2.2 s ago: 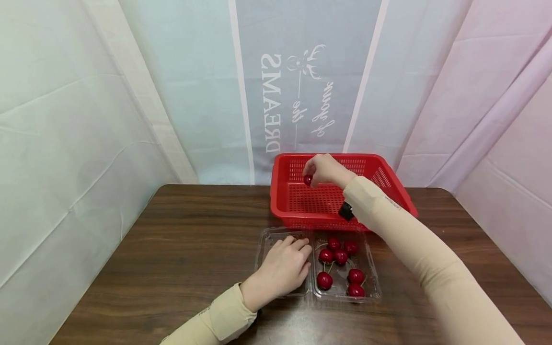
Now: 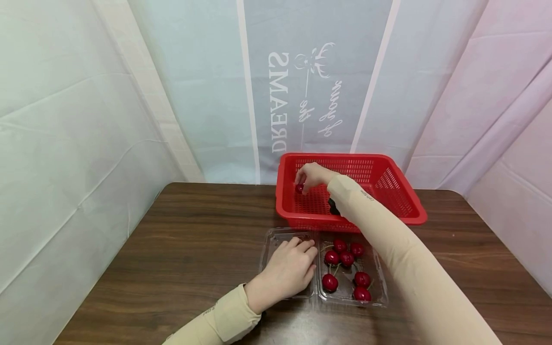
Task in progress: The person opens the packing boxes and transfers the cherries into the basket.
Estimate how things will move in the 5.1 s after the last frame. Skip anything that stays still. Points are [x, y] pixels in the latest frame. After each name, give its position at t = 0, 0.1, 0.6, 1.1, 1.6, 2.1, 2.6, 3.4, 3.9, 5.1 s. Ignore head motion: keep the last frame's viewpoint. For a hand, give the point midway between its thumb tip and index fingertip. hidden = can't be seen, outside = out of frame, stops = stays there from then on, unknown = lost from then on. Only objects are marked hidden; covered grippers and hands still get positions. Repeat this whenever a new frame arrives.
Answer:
dark red cherry: [299, 189] [299, 190] [299, 195] [298, 198] stops
right hand: [304, 189] [303, 190] [303, 195] [303, 197] [300, 198] [300, 198] [300, 197] [301, 189] [307, 186] [327, 200]

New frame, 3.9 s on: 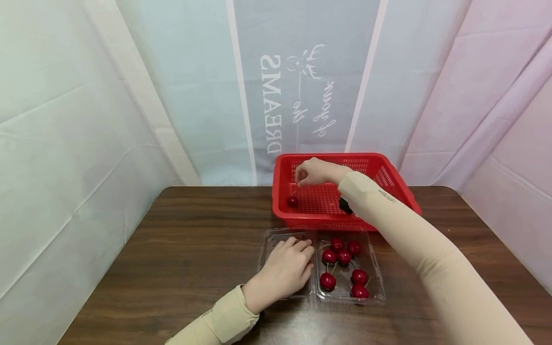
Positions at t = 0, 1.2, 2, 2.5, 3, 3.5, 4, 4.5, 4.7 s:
right hand: [302, 186] [322, 199] [339, 211] [343, 223] [340, 238] [337, 254] [334, 266] [334, 274] [333, 277]

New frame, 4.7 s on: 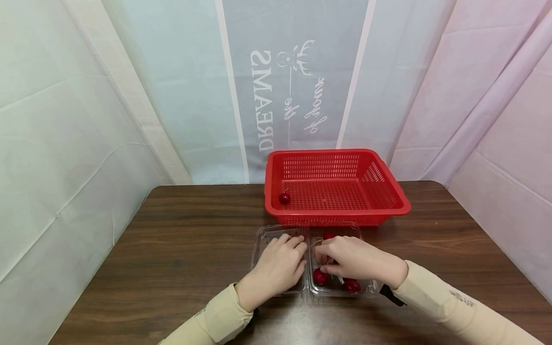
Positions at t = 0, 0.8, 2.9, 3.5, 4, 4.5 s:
dark red cherry: [320, 277] [319, 277] [325, 276] [328, 269] [330, 263] [333, 258]
right hand: [326, 272] [326, 280] [329, 282] [332, 276] [334, 272] [337, 265]

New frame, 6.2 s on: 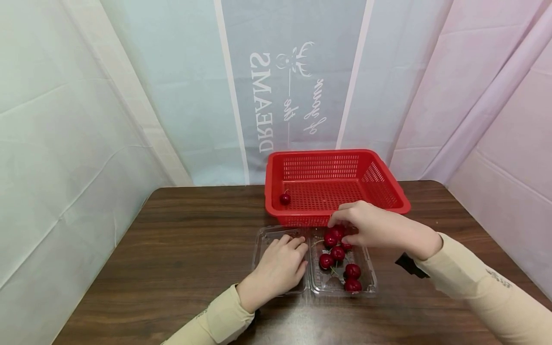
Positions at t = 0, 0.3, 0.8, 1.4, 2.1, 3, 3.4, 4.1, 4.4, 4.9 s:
dark red cherry: [338, 233] [338, 226] [337, 216] [332, 207] [326, 196] [318, 189] [315, 185] [311, 183] [308, 182] [304, 182]
right hand: [342, 236] [343, 230] [339, 220] [336, 211] [329, 201] [321, 193] [318, 188] [314, 186] [311, 185] [307, 184]

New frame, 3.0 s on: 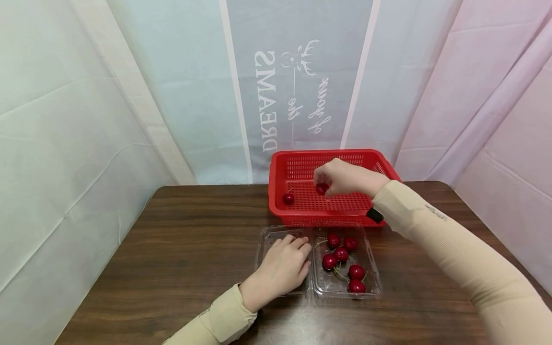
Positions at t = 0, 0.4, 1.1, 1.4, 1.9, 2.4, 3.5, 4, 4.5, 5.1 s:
dark red cherry: [322, 189] [319, 185] [315, 183] [312, 182] [308, 181] [305, 182] [301, 188] [298, 192] [299, 194] [299, 197]
right hand: [326, 193] [322, 189] [318, 186] [315, 185] [311, 184] [308, 184] [304, 191] [303, 193] [303, 195] [302, 198]

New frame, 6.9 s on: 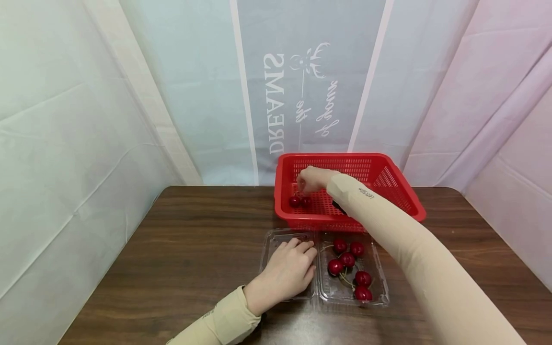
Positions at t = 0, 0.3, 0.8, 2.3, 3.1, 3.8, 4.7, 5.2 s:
right hand: [307, 193] [306, 192] [309, 191] [323, 198] [330, 205] [337, 215] [351, 229] [350, 244]

